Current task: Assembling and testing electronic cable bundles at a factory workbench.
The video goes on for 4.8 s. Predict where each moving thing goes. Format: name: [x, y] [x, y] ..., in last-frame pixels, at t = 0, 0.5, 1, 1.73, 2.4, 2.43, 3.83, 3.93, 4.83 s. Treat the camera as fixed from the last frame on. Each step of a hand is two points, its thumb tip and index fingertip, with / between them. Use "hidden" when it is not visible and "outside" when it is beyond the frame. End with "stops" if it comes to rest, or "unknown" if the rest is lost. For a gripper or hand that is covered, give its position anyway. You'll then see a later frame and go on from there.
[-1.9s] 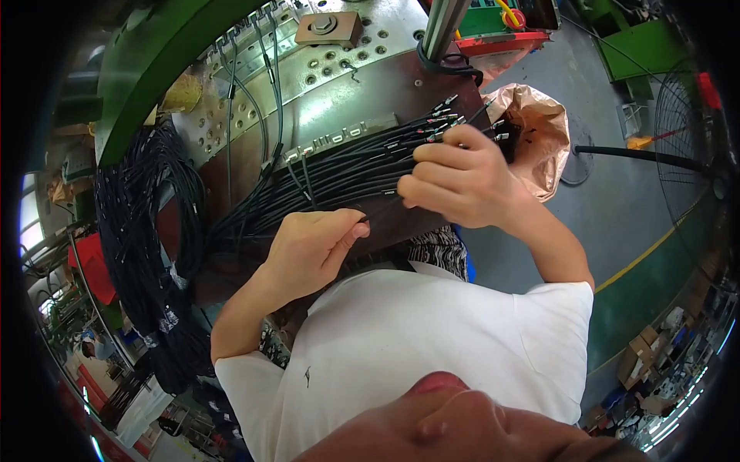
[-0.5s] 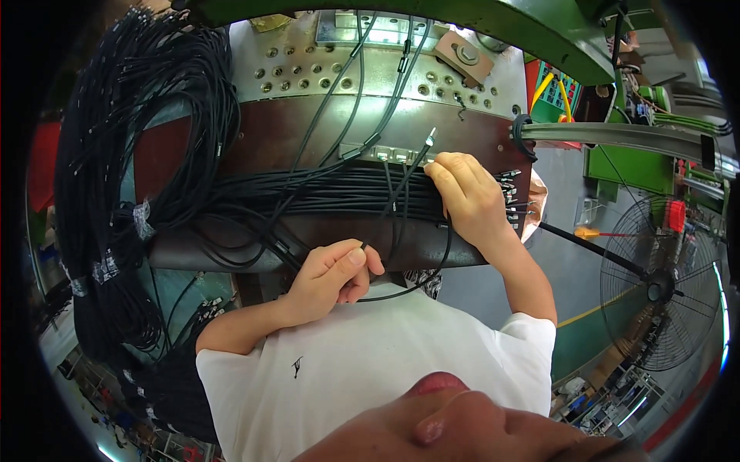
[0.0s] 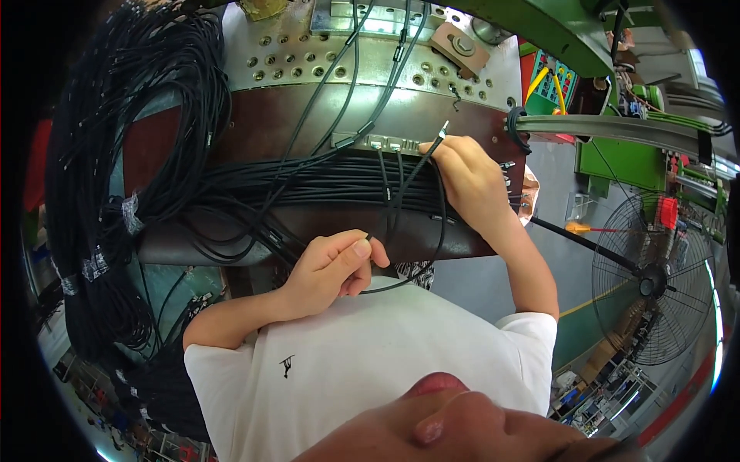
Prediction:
slotted metal mold bar: [393, 144] [393, 144] [426, 150] [426, 150] [391, 145] [390, 146] hidden hidden hidden
slotted metal mold bar: hidden hidden hidden [339, 79] [350, 93] stops
bunch of four black cables: [368, 92] [368, 92] [416, 77] [168, 137] hidden hidden hidden hidden hidden
bunch of four black cables: [391, 229] [410, 221] [404, 218] [404, 218] [394, 213] [389, 217] [380, 101] [382, 99] [372, 105]
black plastic molding sprue: hidden hidden hidden [345, 86] [354, 103] stops
left hand: [367, 242]/[378, 268] [348, 219]/[361, 195] [432, 33]/[451, 51] [163, 132]/[167, 175] [183, 113]/[210, 114] [227, 130]/[249, 140] [333, 28]/[324, 27] [332, 27]/[324, 24] [265, 249]/[263, 232]
right hand: [442, 164]/[433, 150] [445, 160]/[447, 152] outside [375, 78]/[382, 79] [406, 153]/[408, 133] [406, 155]/[407, 136] [430, 33]/[431, 31] [432, 33]/[435, 29] [457, 243]/[464, 227]

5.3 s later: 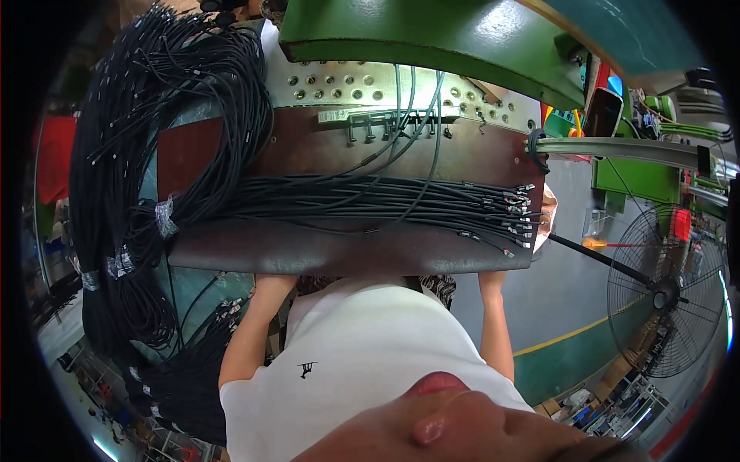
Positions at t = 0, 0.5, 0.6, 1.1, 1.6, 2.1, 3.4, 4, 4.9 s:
slotted metal mold bar: [388, 114] [388, 114] [388, 114] [391, 131] [451, 153] [451, 153] [451, 153] [451, 153] [432, 171]
bunch of four black cables: hidden hidden hidden hidden hidden hidden [460, 220] [413, 214] [399, 220]
black plastic molding sprue: [393, 126] [393, 126] [393, 126] [409, 128] [566, 199] hidden hidden hidden hidden
left hand: [298, 251]/[292, 235] [381, 310]/[392, 278] [446, 296]/[464, 253] [363, 147]/[355, 118] [302, 233]/[290, 172] [324, 212]/[329, 175] [458, 232]/[456, 240] [415, 226]/[422, 226] [399, 224]/[419, 237]
right hand: [482, 248]/[482, 239] [553, 201]/[560, 185] [480, 157]/[483, 128] [445, 123]/[444, 108] [555, 214]/[570, 203] [494, 195]/[505, 162] [486, 191]/[455, 196] [458, 173]/[440, 183] [432, 176]/[427, 173]

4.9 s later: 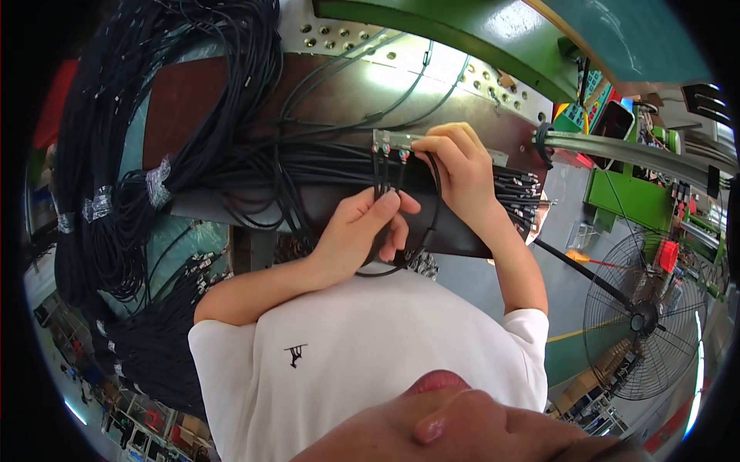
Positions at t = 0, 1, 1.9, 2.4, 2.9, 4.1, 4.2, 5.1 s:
bunch of four black cables: [399, 98] [399, 98] [399, 98] [399, 98] [399, 98] [418, 73] [428, 71] [206, 154]
bunch of four black cables: [391, 191] [400, 190] [422, 197] [440, 199] [458, 197] [441, 209] stops
left hand: [391, 194]/[410, 212] [406, 180]/[417, 212] [410, 143]/[439, 153] [432, 164]/[450, 189] [453, 194]/[435, 195] [430, 13]/[445, 30] [447, 19]/[468, 43] [189, 62]/[186, 90]
right hand: [432, 151]/[428, 146] [447, 157]/[449, 150] [465, 163]/[468, 156] [470, 167]/[467, 156] [495, 177]/[499, 165] [481, 170]/[483, 162] [483, 168]/[484, 158] [441, 80]/[442, 70]

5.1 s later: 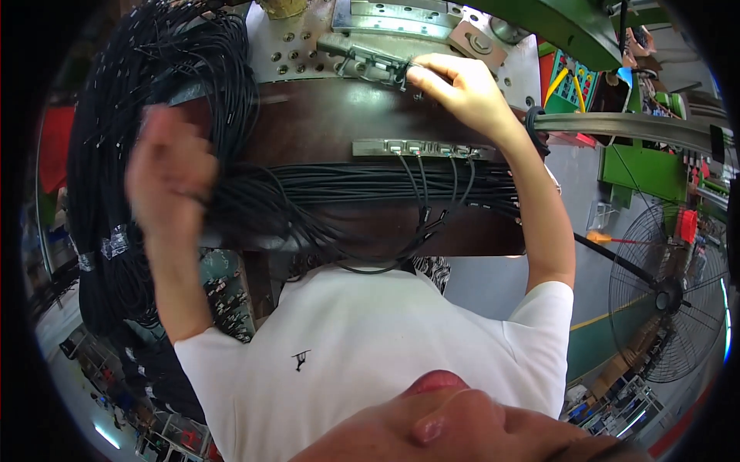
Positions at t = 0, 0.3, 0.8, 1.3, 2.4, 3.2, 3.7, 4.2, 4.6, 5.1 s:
slotted metal mold bar: [376, 59] [385, 91] [385, 91] [385, 91] [385, 91] [385, 91] [385, 91] [385, 91] [381, 95] [438, 109]
bunch of four black cables: [434, 208] [431, 213] [387, 83] [389, 75] [391, 74] [374, 99] stops
black plastic molding sprue: [376, 68] [383, 101] [383, 101] [383, 101] [383, 101] [383, 101] [383, 101] [383, 101] [387, 104] hidden
left hand: [163, 114]/[166, 140] [149, 130]/[182, 148] [399, 25]/[412, 51] [366, 14]/[370, 1] [353, 16]/[349, 8] [290, 260]/[290, 247] [288, 232]/[286, 217] [319, 269]/[320, 248] [366, 200]/[349, 146] [280, 181]/[275, 171]
right hand: [411, 76]/[413, 66] [428, 142]/[430, 115] [420, 7]/[424, 8] [442, 19]/[438, 10] [432, 28]/[441, 26] [493, 245]/[512, 229] [480, 242]/[488, 229] [466, 272]/[463, 257] [392, 122]/[406, 78] [512, 174]/[541, 151]

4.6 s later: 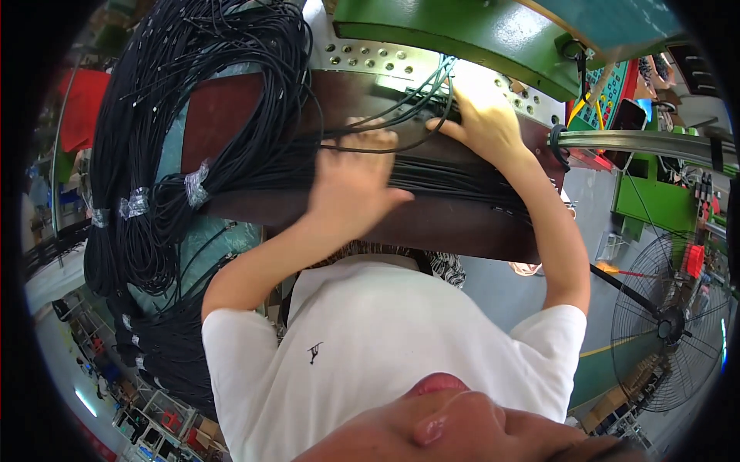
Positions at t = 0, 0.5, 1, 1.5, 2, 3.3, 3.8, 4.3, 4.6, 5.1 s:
slotted metal mold bar: [425, 97] [475, 117] [475, 117] [475, 117] [477, 133] [444, 141] [443, 143] [443, 143] [443, 143] [450, 142]
bunch of four black cables: hidden hidden [512, 185] [535, 218] [442, 187] [418, 170] [423, 182] [400, 162] [383, 181] [435, 175]
left hand: [399, 191]/[391, 138] [322, 160]/[319, 150] [489, 193]/[471, 193] [510, 224]/[500, 232] [436, 202]/[447, 213] [411, 184]/[428, 198] [416, 180]/[433, 199] [394, 169]/[399, 189] [373, 194]/[382, 218] [428, 182]/[442, 209]
right hand: [432, 124]/[449, 86] [536, 185]/[564, 166] [501, 234]/[507, 221] [558, 209]/[534, 193] [482, 148]/[488, 131] [444, 147]/[447, 141] [455, 166]/[448, 153] [447, 189]/[455, 181] [517, 155]/[517, 142] [455, 172]/[453, 153]

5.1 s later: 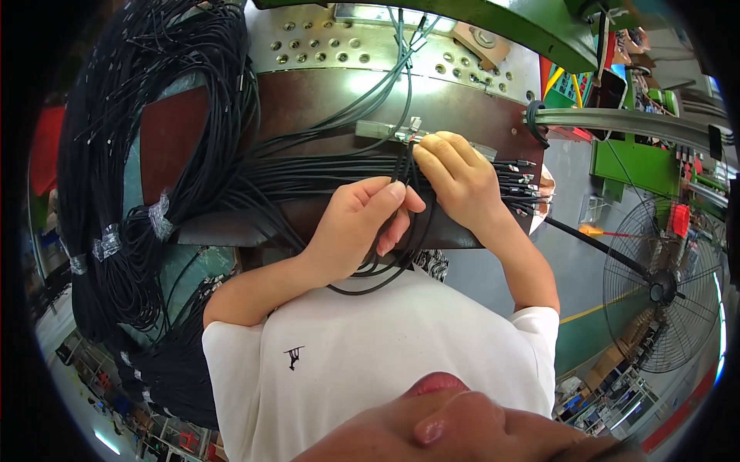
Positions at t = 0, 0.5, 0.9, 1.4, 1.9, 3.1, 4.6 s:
slotted metal mold bar: hidden hidden hidden hidden hidden [420, 6] [391, 80]
bunch of four black cables: [405, 182] [423, 191] [426, 168] [446, 192] [445, 199] [439, 196] [397, 61]
black plastic molding sprue: hidden hidden hidden hidden hidden [413, 14] [391, 92]
left hand: [398, 187]/[416, 213] [417, 195]/[435, 224] [418, 178]/[434, 206] [461, 195]/[465, 231] [419, 164]/[428, 141] [408, 45]/[429, 69] [351, 20]/[365, 23]
right hand: [427, 167]/[423, 149] [442, 157]/[440, 140] [460, 153]/[461, 145] [472, 154]/[471, 145] [474, 156]/[475, 150] [443, 25]/[461, 25] [449, 18]/[440, 5]

